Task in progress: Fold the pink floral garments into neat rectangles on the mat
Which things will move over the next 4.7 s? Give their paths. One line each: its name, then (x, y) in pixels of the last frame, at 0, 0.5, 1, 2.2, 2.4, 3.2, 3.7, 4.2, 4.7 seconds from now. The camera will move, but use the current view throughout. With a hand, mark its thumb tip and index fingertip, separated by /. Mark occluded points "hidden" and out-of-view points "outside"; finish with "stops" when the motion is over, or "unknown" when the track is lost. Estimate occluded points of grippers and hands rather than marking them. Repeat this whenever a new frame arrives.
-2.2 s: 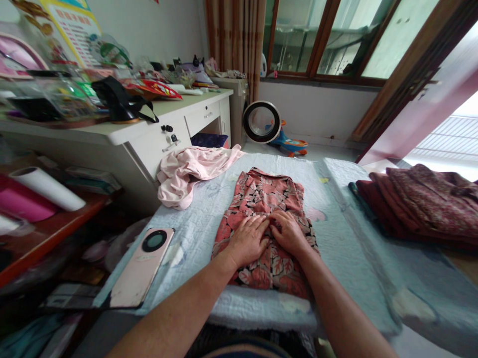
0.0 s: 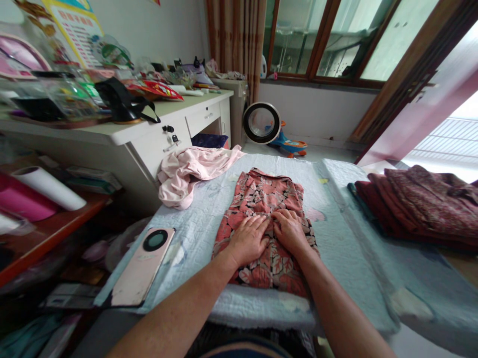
left hand: (269, 239)/(270, 219) (268, 239)/(270, 221) (268, 239)/(270, 222) (269, 240)/(270, 222) (269, 240)/(270, 222) (268, 239)/(270, 222) (268, 240)/(272, 225) (268, 242)/(272, 235) (266, 248)/(270, 234)
right hand: (276, 223)/(270, 217) (278, 221)/(276, 215) (284, 217)/(285, 208) (287, 218)/(284, 218) (286, 217)/(283, 219) (299, 215)/(294, 211) (289, 215)/(285, 216) (293, 214)/(289, 214) (298, 241)/(293, 235)

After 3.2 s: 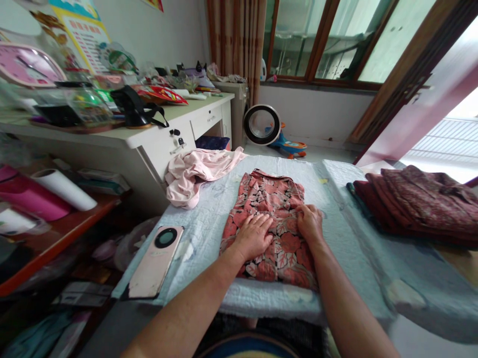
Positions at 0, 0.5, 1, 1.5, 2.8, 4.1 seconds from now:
coral pink floral garment: (272, 215) (272, 215) (272, 215) (272, 215) (271, 218) (279, 198)
left hand: (271, 236)/(273, 220) (272, 237)/(275, 222) (272, 239)/(276, 232) (270, 244)/(274, 231) (227, 262)/(243, 255) (244, 178)/(246, 178)
right hand: (301, 213)/(295, 210) (291, 214)/(287, 215) (295, 213)/(291, 212) (300, 237)/(295, 232) (314, 275)/(302, 262) (324, 196)/(321, 196)

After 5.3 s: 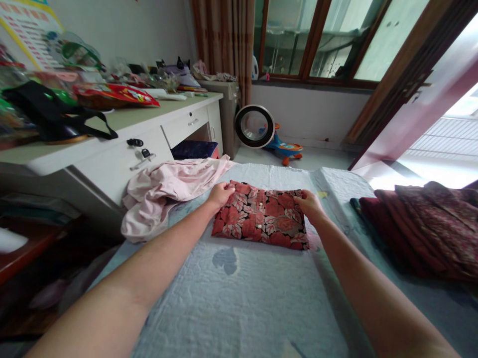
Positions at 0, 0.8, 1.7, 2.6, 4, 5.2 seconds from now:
left hand: (236, 190)/(234, 191) (262, 205)/(264, 196) (260, 201)/(251, 190) (260, 202)/(252, 191) (259, 224)/(251, 207) (259, 227)/(260, 218)
right hand: (293, 198)/(294, 198) (268, 203)/(266, 195) (266, 204)/(267, 194) (266, 203)/(266, 196) (260, 208)/(260, 194) (261, 207)/(256, 198)

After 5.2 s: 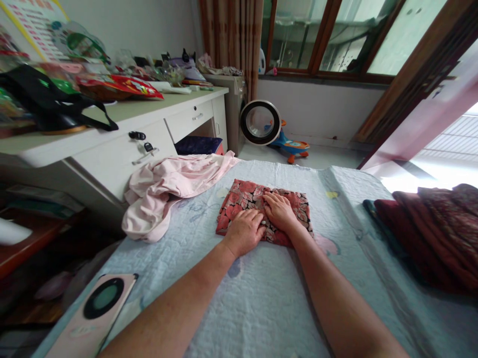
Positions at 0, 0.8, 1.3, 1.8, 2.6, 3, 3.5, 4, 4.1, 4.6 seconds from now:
coral pink floral garment: (265, 211) (265, 211) (265, 211) (267, 212) (266, 211) (266, 211) (269, 206) (269, 222) (264, 231) (259, 278)
left hand: (265, 228)/(265, 218) (236, 205)/(237, 201) (234, 206)/(233, 201) (232, 203)/(232, 197) (249, 192)/(244, 189) (249, 190)/(246, 186) (241, 185)/(240, 176) (224, 223)/(225, 208) (219, 245)/(219, 228) (179, 310)/(198, 301)
right hand: (266, 206)/(261, 197) (269, 204)/(264, 195) (272, 204)/(269, 201) (296, 200)/(296, 196) (296, 207)/(299, 208) (294, 202)/(294, 201) (309, 202)/(309, 190) (320, 240)/(320, 220) (319, 256)/(321, 236) (343, 336)/(326, 316)

